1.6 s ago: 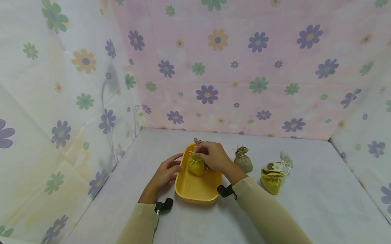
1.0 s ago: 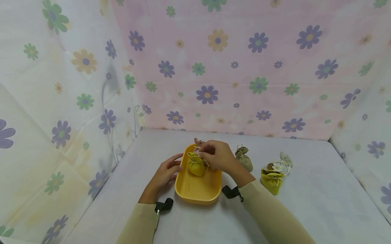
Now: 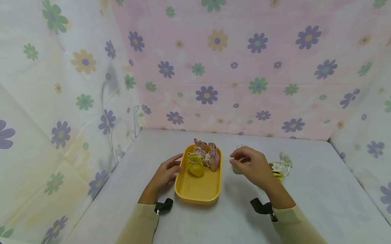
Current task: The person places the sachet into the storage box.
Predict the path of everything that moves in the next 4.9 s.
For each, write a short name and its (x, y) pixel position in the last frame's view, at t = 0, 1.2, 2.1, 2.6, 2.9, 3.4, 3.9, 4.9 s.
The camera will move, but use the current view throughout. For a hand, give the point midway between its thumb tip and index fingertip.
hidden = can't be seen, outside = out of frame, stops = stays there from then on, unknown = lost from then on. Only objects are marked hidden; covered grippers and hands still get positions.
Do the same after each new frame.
yellow drawstring sachet: (276, 178) (276, 178) (270, 182) (270, 181) (269, 180) (266, 177) (261, 172) (244, 165)
right hand: (227, 159) (262, 168) (267, 174) (267, 172) (267, 170) (264, 167) (259, 161) (241, 155)

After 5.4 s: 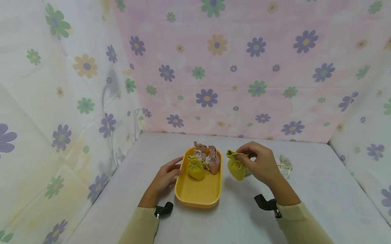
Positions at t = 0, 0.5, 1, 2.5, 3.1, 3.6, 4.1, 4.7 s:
yellow drawstring sachet: (236, 166) (229, 164) (221, 164) (212, 170) (211, 174) stops
right hand: (232, 155) (225, 153) (216, 153) (207, 158) (208, 163) (208, 163) (213, 159) (224, 149)

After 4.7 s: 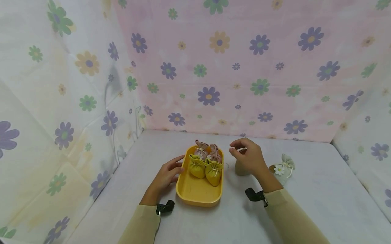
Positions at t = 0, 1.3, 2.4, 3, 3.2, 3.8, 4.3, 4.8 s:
right hand: (226, 147) (235, 152) (241, 153) (242, 154) (242, 153) (240, 152) (238, 151) (234, 151)

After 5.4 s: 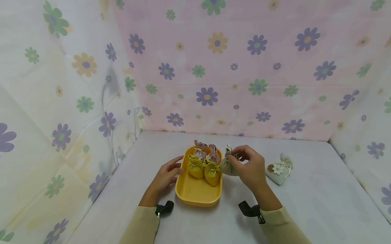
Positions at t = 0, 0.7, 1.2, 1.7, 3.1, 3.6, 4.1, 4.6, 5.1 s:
olive-brown drawstring sachet: (230, 164) (225, 167) (214, 173) (206, 176) (191, 188) stops
right hand: (226, 154) (221, 156) (211, 161) (200, 166) (184, 181) (184, 180) (194, 176) (212, 165) (232, 156)

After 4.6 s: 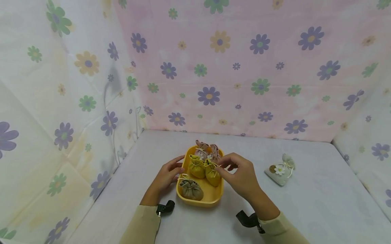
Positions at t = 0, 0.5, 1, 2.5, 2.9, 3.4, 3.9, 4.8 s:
pale gray sachet with white flower: (280, 171) (280, 171) (280, 171) (280, 171) (278, 172) (277, 172) (276, 169) (272, 164)
right hand: (213, 165) (233, 156) (256, 150) (286, 156) (284, 158) (279, 156) (275, 154) (272, 148)

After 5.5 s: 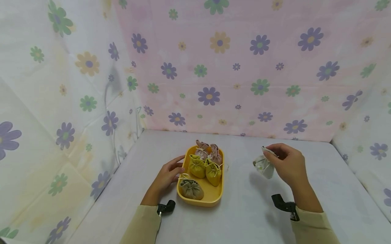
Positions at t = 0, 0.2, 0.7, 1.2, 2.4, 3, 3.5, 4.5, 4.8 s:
pale gray sachet with white flower: (265, 165) (261, 165) (252, 168) (244, 171) (225, 180) (216, 183) (212, 183) (210, 189) (210, 189)
right hand: (261, 149) (258, 150) (248, 154) (240, 157) (220, 167) (213, 170) (210, 172) (206, 180) (208, 179)

